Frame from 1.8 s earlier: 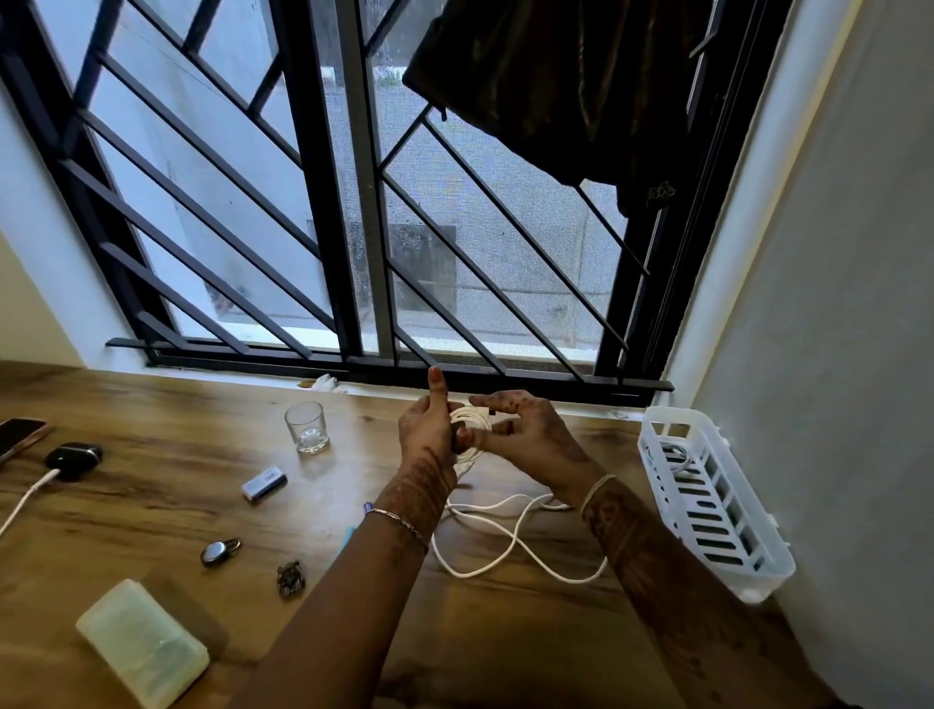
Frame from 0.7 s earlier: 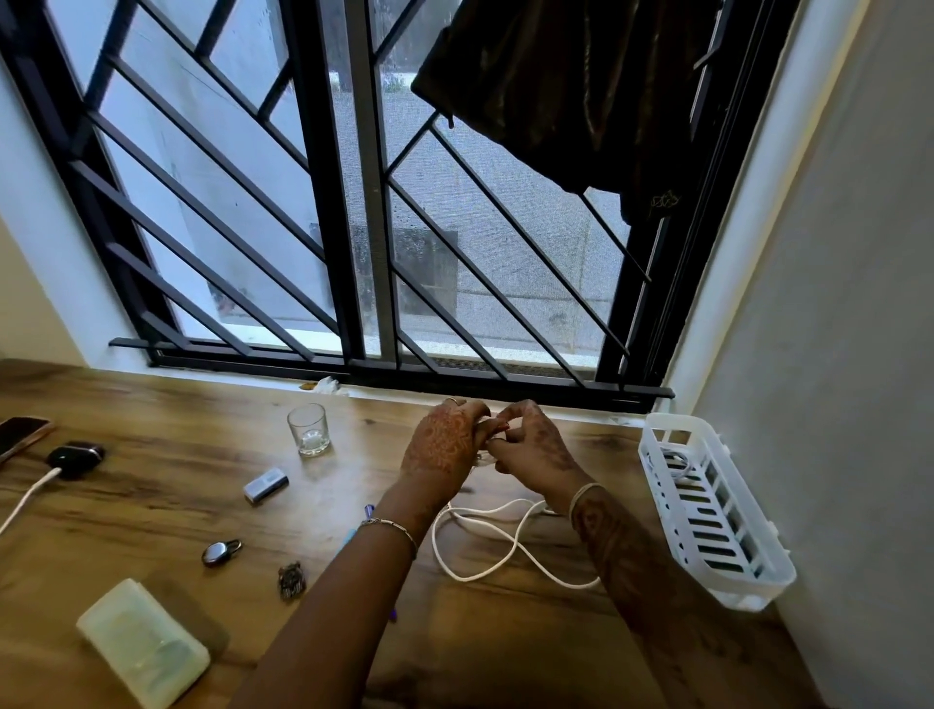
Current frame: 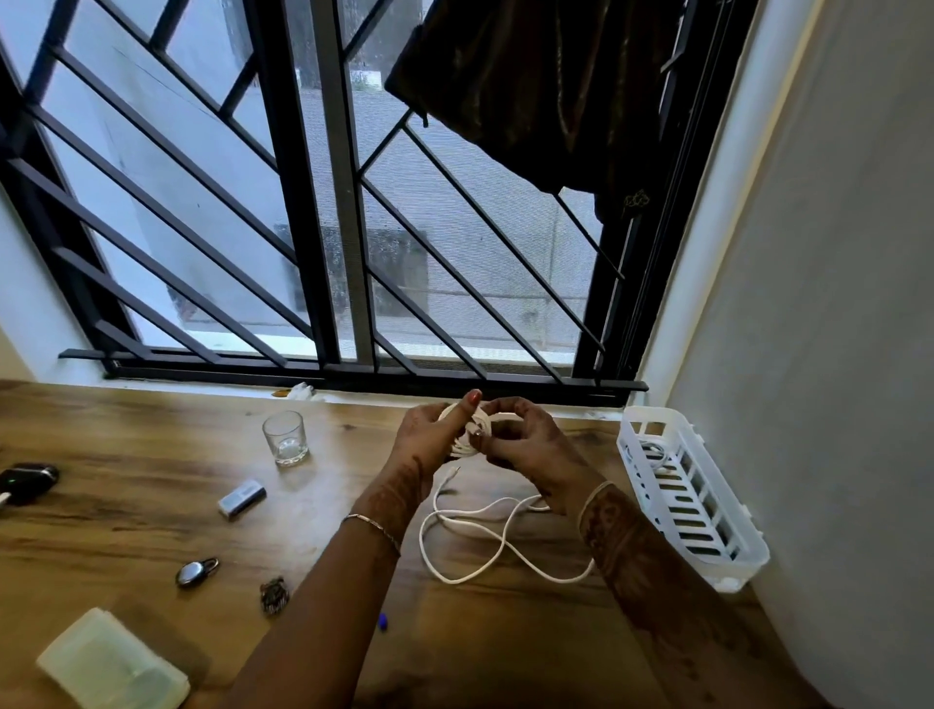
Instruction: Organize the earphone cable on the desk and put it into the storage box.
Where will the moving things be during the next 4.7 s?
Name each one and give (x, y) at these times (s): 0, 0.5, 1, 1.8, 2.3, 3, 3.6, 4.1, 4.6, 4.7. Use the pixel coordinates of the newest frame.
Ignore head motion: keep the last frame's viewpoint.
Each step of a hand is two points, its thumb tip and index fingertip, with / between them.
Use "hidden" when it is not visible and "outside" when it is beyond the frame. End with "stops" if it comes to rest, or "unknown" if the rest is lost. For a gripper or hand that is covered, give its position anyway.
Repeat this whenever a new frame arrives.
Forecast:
white cable: (467, 431) (458, 438) (473, 446) (489, 428) (494, 451) (487, 441) (481, 453) (486, 460) (546, 457) (572, 462)
left hand: (479, 394)/(479, 419) (459, 397)/(459, 422) (472, 409)/(471, 430) (481, 400)/(468, 406) (498, 431)/(503, 416) (496, 415)/(494, 423) (477, 414)/(484, 433) (473, 427)/(486, 438) (540, 436)/(548, 453) (559, 441)/(569, 458)
right hand: (470, 440)/(481, 412) (473, 418)/(476, 411) (496, 411)/(497, 404) (476, 435)/(468, 433) (495, 455)/(491, 449) (481, 456)/(493, 437) (477, 447)/(476, 427) (491, 447)/(488, 435) (563, 451)/(566, 438) (584, 454)/(587, 441)

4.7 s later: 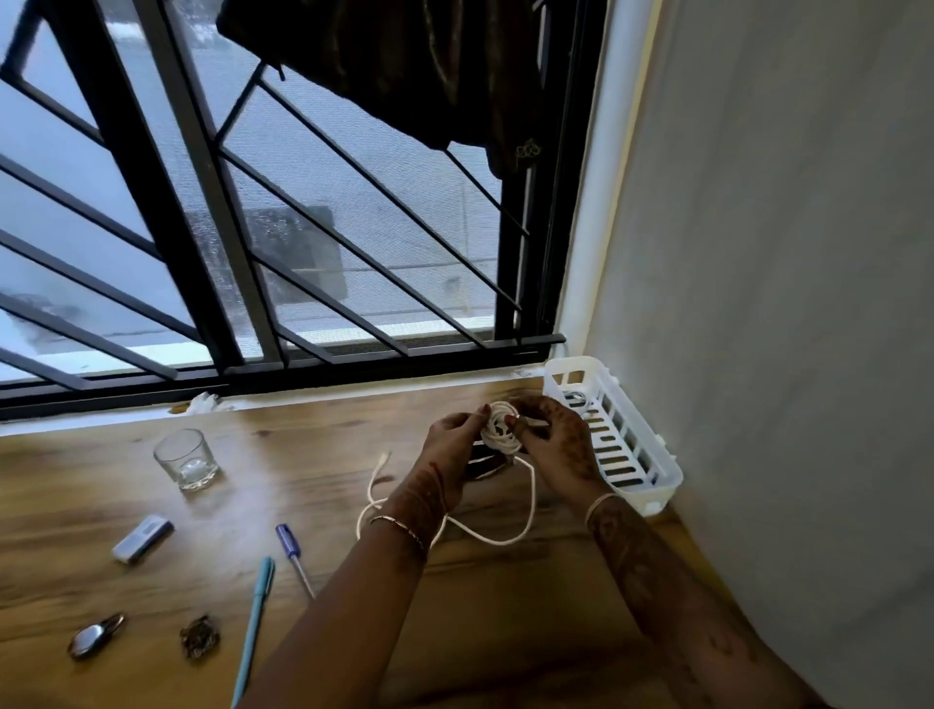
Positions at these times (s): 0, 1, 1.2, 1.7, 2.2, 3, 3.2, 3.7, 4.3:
white cable: (502, 427) (603, 438) stops
white cable: (460, 517) (460, 517) (460, 517) (460, 517) (426, 519) (467, 455) (397, 482) (403, 475) (451, 497)
left hand: (487, 409)/(499, 423) (527, 417)/(542, 416) (517, 416)/(530, 417) (433, 432)/(443, 426) (372, 506)/(388, 474) (379, 356)/(383, 383) (379, 349)/(403, 358) (412, 369)/(414, 364) (448, 363)/(463, 392)
right hand: (513, 417)/(514, 404) (611, 432)/(607, 412) (610, 432)/(608, 418) (519, 427)/(519, 419) (424, 495)/(409, 493) (453, 343)/(451, 363) (476, 352)/(479, 370) (483, 339)/(472, 344) (476, 349)/(482, 316)

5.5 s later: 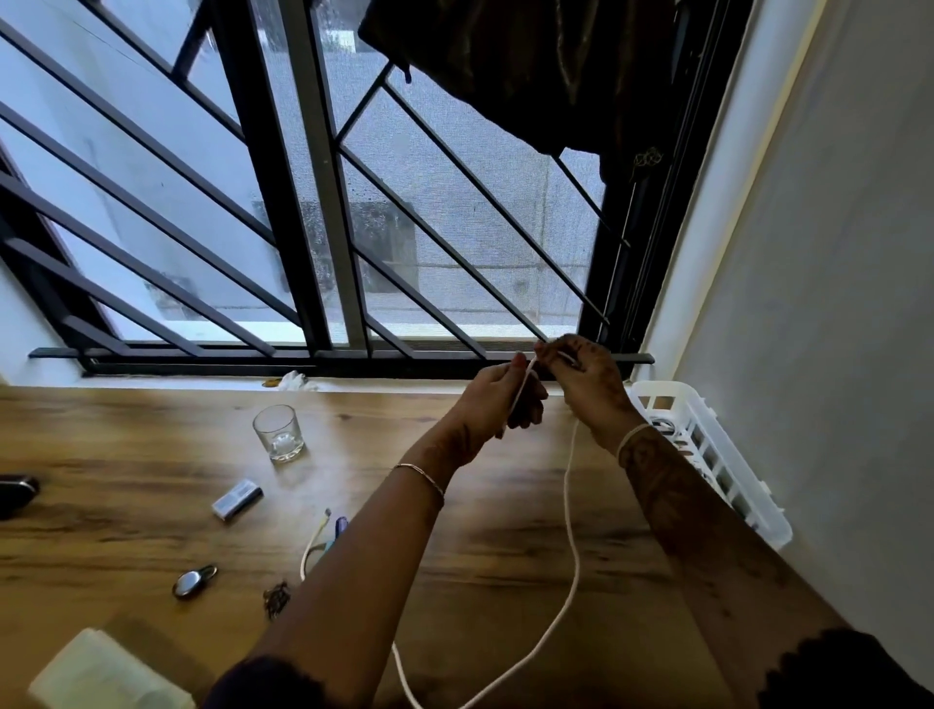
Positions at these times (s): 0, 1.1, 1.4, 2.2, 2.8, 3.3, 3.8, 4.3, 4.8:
white cable: (569, 526) (585, 525) (585, 523) (595, 518) (536, 405) (519, 414) (506, 394) (482, 376) (500, 385)
left hand: (518, 354)/(540, 392) (503, 355)/(526, 387) (517, 372)/(543, 390) (502, 355)/(507, 371) (494, 347)/(516, 353) (486, 332)/(501, 348) (501, 338)/(517, 377) (458, 339)/(489, 346) (488, 358)/(506, 402)
right hand: (534, 340)/(537, 359) (523, 336)/(518, 354) (541, 325)/(538, 347) (509, 373)/(514, 401) (518, 343)/(520, 361) (499, 368)/(500, 396) (503, 337)/(510, 358) (492, 388)/(488, 415) (489, 366)/(510, 382)

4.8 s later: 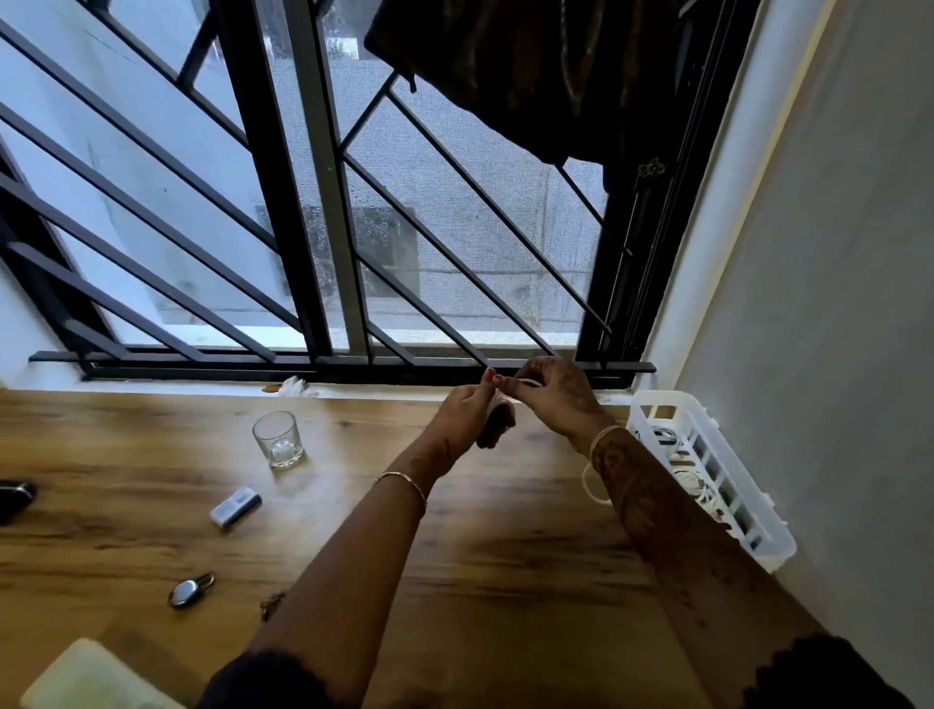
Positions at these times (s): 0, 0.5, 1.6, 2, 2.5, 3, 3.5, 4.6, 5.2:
white cable: (502, 395) (487, 394) (508, 385) (474, 379) (484, 465) (491, 445) (496, 443) (463, 411) (479, 443)
left hand: (491, 367)/(509, 411) (467, 358)/(499, 367) (486, 352)/(513, 366) (482, 361)/(491, 377) (483, 394)/(497, 462) (471, 381)/(498, 424) (489, 378)/(502, 429) (478, 399)/(473, 415) (478, 379)/(511, 430)
right hand: (492, 375)/(512, 392) (503, 413)/(491, 431) (516, 406)/(508, 422) (492, 424)/(484, 418) (509, 373)/(510, 375) (505, 407)/(490, 424) (507, 367)/(518, 386) (458, 477)/(453, 445) (482, 436)/(474, 423)

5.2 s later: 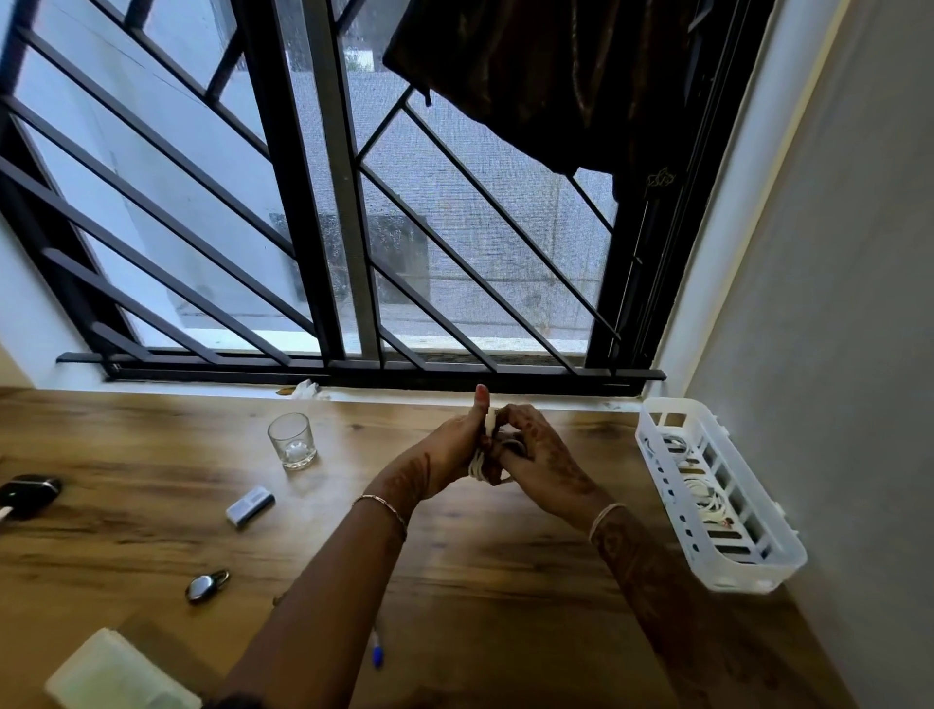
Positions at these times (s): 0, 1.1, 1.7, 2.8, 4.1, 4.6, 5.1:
white cable: (489, 446) (510, 441) (528, 447) (514, 445) (505, 429) (515, 452) (511, 448)
left hand: (488, 384)/(520, 433) (505, 410)/(510, 406) (507, 435)/(515, 406) (494, 433)/(499, 418) (496, 402)/(500, 425) (510, 439)/(511, 433) (502, 434)/(508, 432)
right hand: (492, 440)/(483, 426) (512, 431)/(510, 410) (515, 437)/(517, 424) (506, 441)/(497, 446) (516, 412)/(517, 402) (532, 401)/(534, 406) (513, 423)/(505, 432)

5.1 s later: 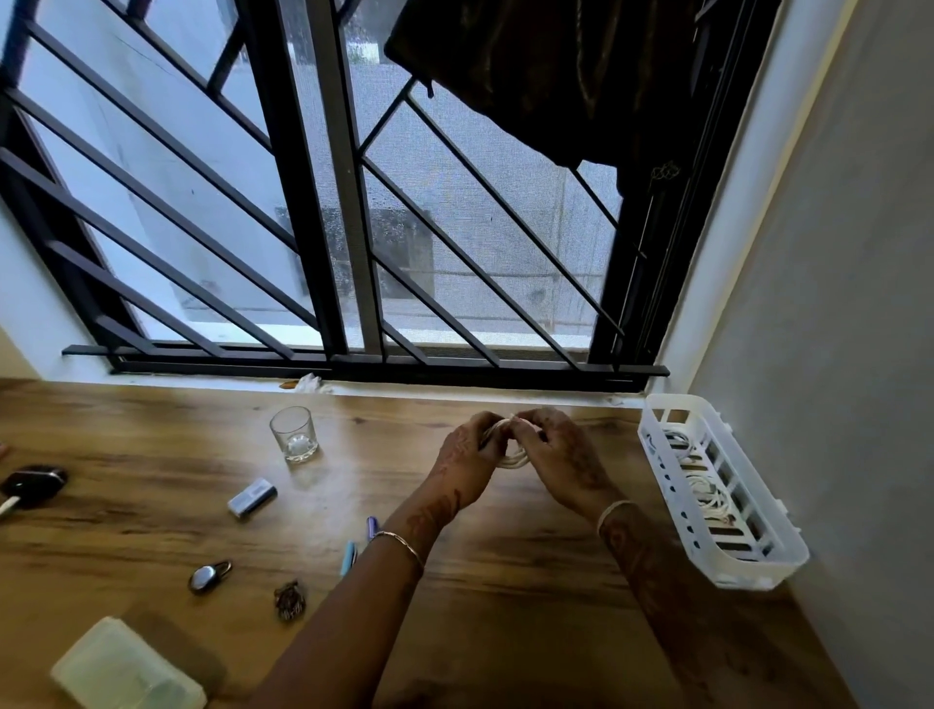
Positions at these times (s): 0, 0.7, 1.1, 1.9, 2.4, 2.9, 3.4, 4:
white cable: (512, 443) (512, 450) (510, 459) (504, 441) (505, 439) (508, 440) (595, 454) (739, 500)
left hand: (503, 429)/(509, 427) (513, 429)/(505, 426) (511, 430)/(519, 412) (501, 417)/(499, 417) (495, 414)/(489, 426) (497, 410)/(496, 428) (578, 442)/(581, 446) (655, 484)/(667, 488)
right hand: (514, 418)/(506, 427) (507, 449)/(507, 460) (507, 450)/(502, 453) (509, 444)/(496, 449) (487, 462)/(495, 436) (512, 445)/(519, 413) (607, 445)/(607, 426) (753, 491)/(760, 477)

